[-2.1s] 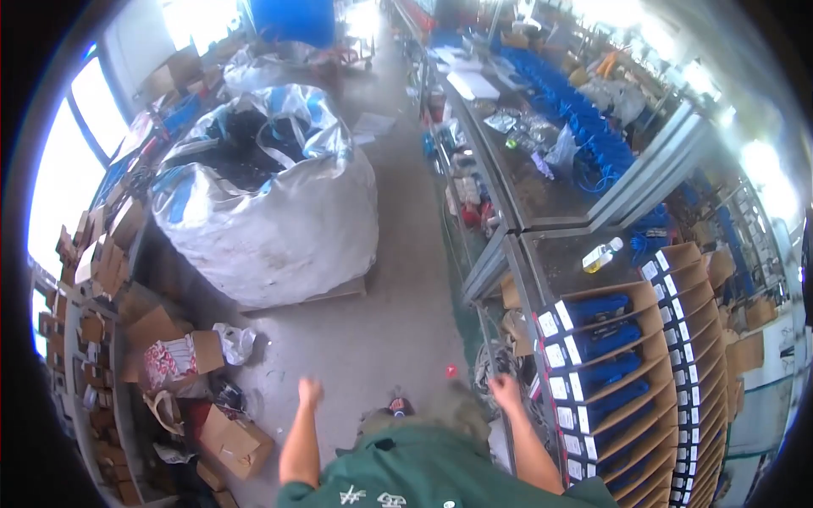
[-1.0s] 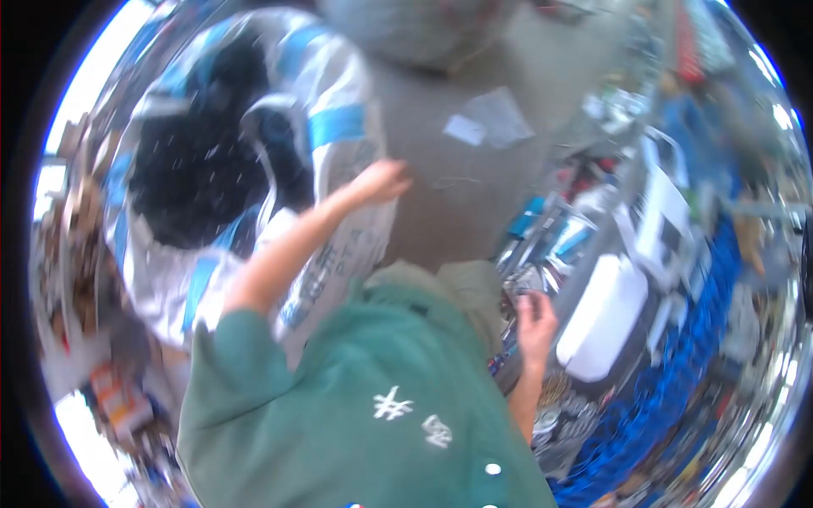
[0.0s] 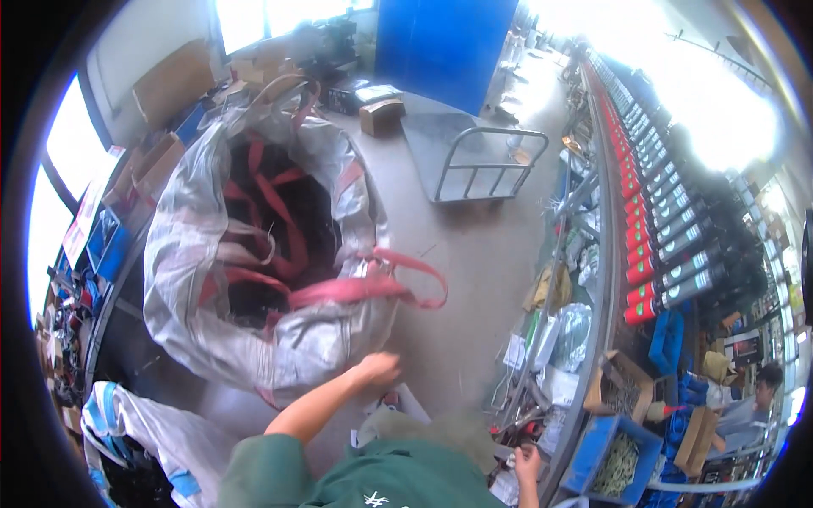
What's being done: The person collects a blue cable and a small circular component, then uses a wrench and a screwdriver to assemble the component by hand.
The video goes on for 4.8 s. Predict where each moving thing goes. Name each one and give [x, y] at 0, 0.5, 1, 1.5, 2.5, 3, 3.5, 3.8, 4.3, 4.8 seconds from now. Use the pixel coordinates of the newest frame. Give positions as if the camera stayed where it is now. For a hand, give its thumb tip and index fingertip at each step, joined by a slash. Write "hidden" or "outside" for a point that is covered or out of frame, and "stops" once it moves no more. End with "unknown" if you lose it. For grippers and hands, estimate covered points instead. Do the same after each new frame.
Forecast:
coiled blue cable: hidden hidden hidden hidden hidden hidden [275, 104] [272, 108] [281, 86] [289, 46]
white woven sack: hidden [287, 90] [287, 90] [287, 90] [287, 90] [260, 99] [259, 89] [256, 90] [254, 99] [261, 103]
left hand: [398, 373]/[391, 367] [405, 261]/[397, 263] [378, 179]/[372, 184] [382, 101]/[378, 103] [297, 94]/[297, 98] [284, 97]/[284, 96] [264, 87]/[264, 86] [262, 84]/[263, 83] [263, 91]/[264, 91] [280, 56]/[288, 55]
right hand: [517, 449]/[521, 447] [500, 374]/[503, 376] [475, 181]/[479, 185] [430, 175]/[434, 179] [347, 87]/[349, 89] [308, 95]/[309, 97] [283, 102]/[284, 102] [272, 110]/[273, 109] [287, 82]/[290, 84] [295, 39]/[296, 42]

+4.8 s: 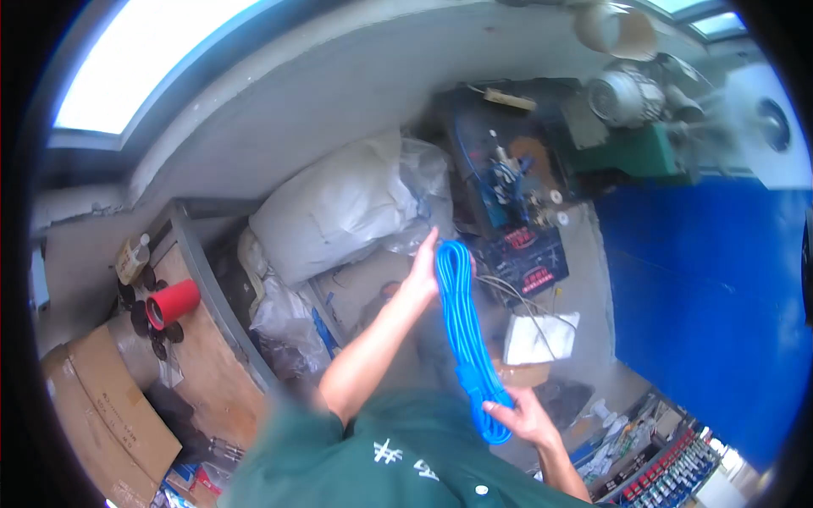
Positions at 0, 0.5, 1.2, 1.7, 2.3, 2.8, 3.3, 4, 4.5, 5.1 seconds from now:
coiled blue cable: [467, 340] [537, 490] [601, 473] outside [571, 484] [582, 464] [591, 383] [558, 256] [557, 270] [557, 270]
grey power cord with yellow plug: [523, 305] [523, 305] [523, 305] [523, 305] [523, 305] [523, 305] [523, 305] [523, 305] [540, 310] [673, 394]
left hand: [435, 223]/[466, 244] [540, 330]/[565, 342] [336, 199]/[344, 188] [418, 245]/[444, 246] [562, 457]/[577, 432] outside/[574, 455] [614, 493]/[587, 488] [552, 282]/[559, 260] [548, 323]/[545, 319] [687, 415]/[691, 412]
right hand: [487, 411]/[486, 404] outside/[551, 500] outside outside [545, 473]/[554, 476] [547, 436]/[538, 432] [537, 338]/[530, 343] [530, 369]/[525, 372] [515, 444]/[512, 443] [603, 451]/[600, 448]

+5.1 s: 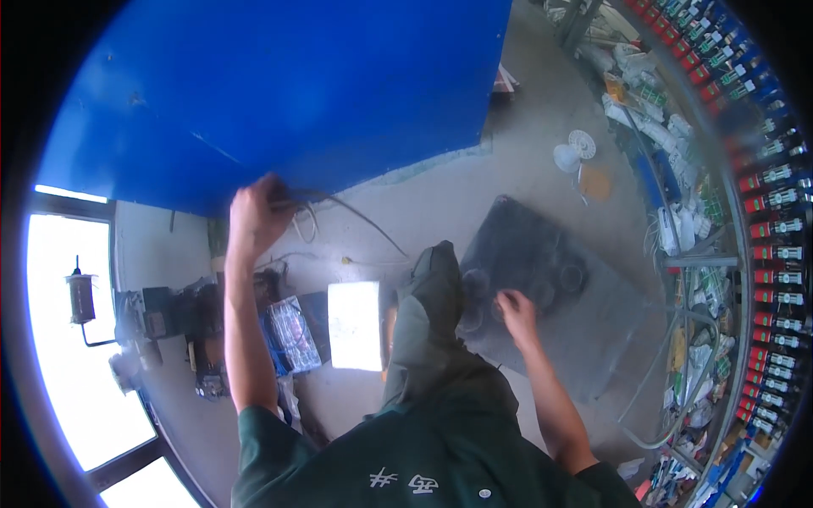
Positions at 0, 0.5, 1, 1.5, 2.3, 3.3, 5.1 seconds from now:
grey power cord with yellow plug: [324, 199] [375, 103] [551, 47] [654, 94] outside [540, 28] [534, 101]
left hand: [290, 204]/[284, 191] [293, 123]/[285, 85] [360, 82]/[349, 86] [445, 110]/[429, 117] [524, 56]/[519, 64] [519, 43]/[523, 47] [637, 149]/[636, 153]
right hand: [500, 295]/[499, 294] [442, 119]/[435, 124] [639, 70]/[636, 70] [760, 127]/[759, 131] outside [579, 13]/[573, 15] [530, 66]/[528, 67]

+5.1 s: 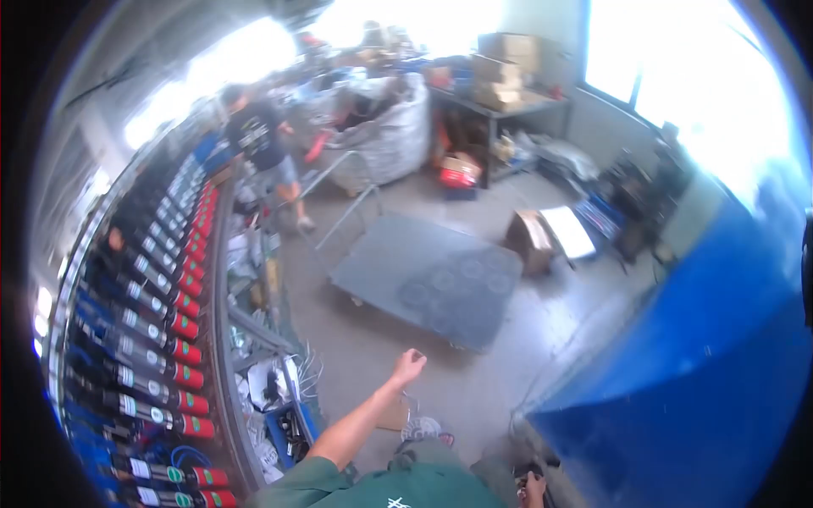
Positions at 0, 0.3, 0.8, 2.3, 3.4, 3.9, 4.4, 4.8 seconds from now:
coiled blue cable: [607, 211] [607, 211] [607, 211] [607, 211] [603, 205] [602, 158] [471, 119] [411, 96]
grey power cord with yellow plug: [518, 425] [531, 400] [616, 278] hidden hidden hidden hidden hidden
left hand: [423, 356]/[420, 357] [453, 365]/[450, 369] [461, 321]/[457, 326] [546, 163]/[544, 165] [599, 196]/[598, 197] [584, 145]/[582, 148] [489, 114]/[482, 120] [410, 110]/[406, 108]
right hand: [530, 471]/[529, 474] [538, 378]/[541, 381] [597, 348]/[596, 356] [625, 206]/[624, 210] [595, 232]/[595, 230] [607, 168]/[599, 168] [500, 105]/[503, 104] [405, 78]/[405, 80]

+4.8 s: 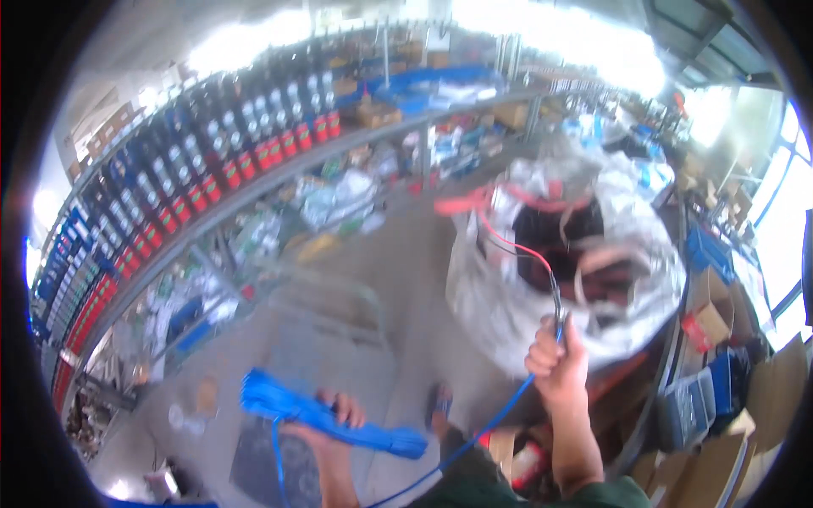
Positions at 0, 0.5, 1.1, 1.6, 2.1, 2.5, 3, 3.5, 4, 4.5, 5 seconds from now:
coiled blue cable: [328, 419] [391, 177] [393, 96] [411, 74] [426, 73] [447, 73] [471, 62] [471, 60] [468, 61] [462, 61] [460, 57]
clear plastic bag: hidden hidden hidden [431, 90] [431, 90] [431, 90] [431, 90] [431, 90] [427, 94] [439, 80] [442, 77]
left hand: [279, 420]/[328, 402] [403, 176]/[407, 178] [424, 104]/[421, 107] [443, 78]/[442, 81] [452, 71]/[455, 73] [443, 75]/[447, 76] [447, 68]/[443, 71] stops
right hand: [569, 315]/[546, 327] [412, 171]/[409, 166] [427, 101]/[425, 105] [446, 82]/[447, 83] [454, 70]/[455, 70] [442, 71]/[443, 74] [432, 107]/[432, 108] [431, 106]/[431, 107] [432, 103]/[432, 104] [435, 87]/[436, 89] [444, 71]/[446, 70]

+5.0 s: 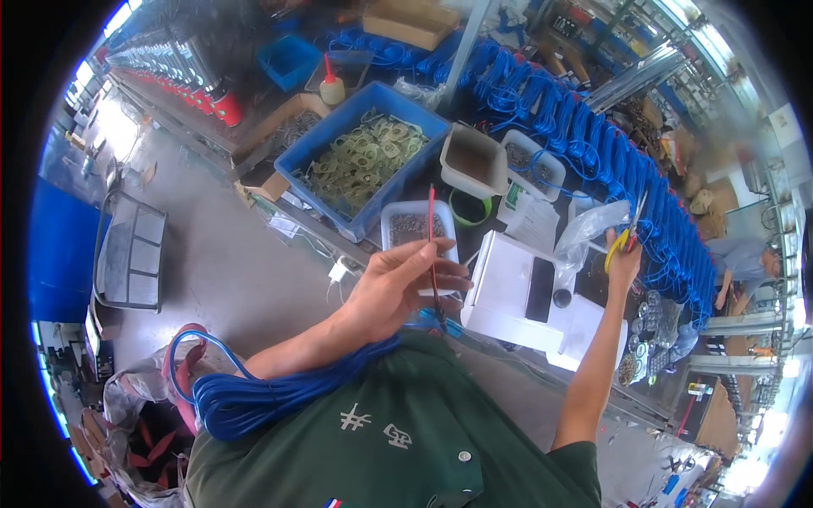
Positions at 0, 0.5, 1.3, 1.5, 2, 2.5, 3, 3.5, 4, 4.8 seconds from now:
coiled blue cable: [280, 396] [298, 394] [311, 394] [312, 395] [319, 402] [314, 398] [328, 412] [268, 475] [166, 438] [83, 357]
yellow-handled scissors: [625, 235] [528, 295] [535, 284] [531, 290] [528, 294] [522, 298] [542, 269] hidden hidden hidden
clear plastic bag: [588, 235] [568, 217] [568, 217] [568, 217] [568, 217] [568, 217] [568, 217] [568, 217] hidden hidden
left hand: [423, 243]/[450, 244] [464, 273]/[481, 277] [455, 280]/[475, 292] [465, 290]/[481, 301] [468, 288]/[486, 308] [472, 294]/[488, 322] [445, 274]/[476, 287] [277, 306]/[311, 280] [133, 331]/[146, 315] [79, 342]/[80, 334]
right hand: [606, 234]/[625, 239] [518, 341]/[534, 288] [521, 297]/[532, 297] [519, 303]/[526, 301] [520, 313]/[520, 305] [514, 317]/[520, 313] [525, 269]/[540, 275] [468, 282]/[485, 277] [169, 340]/[168, 337] [82, 294]/[84, 293]

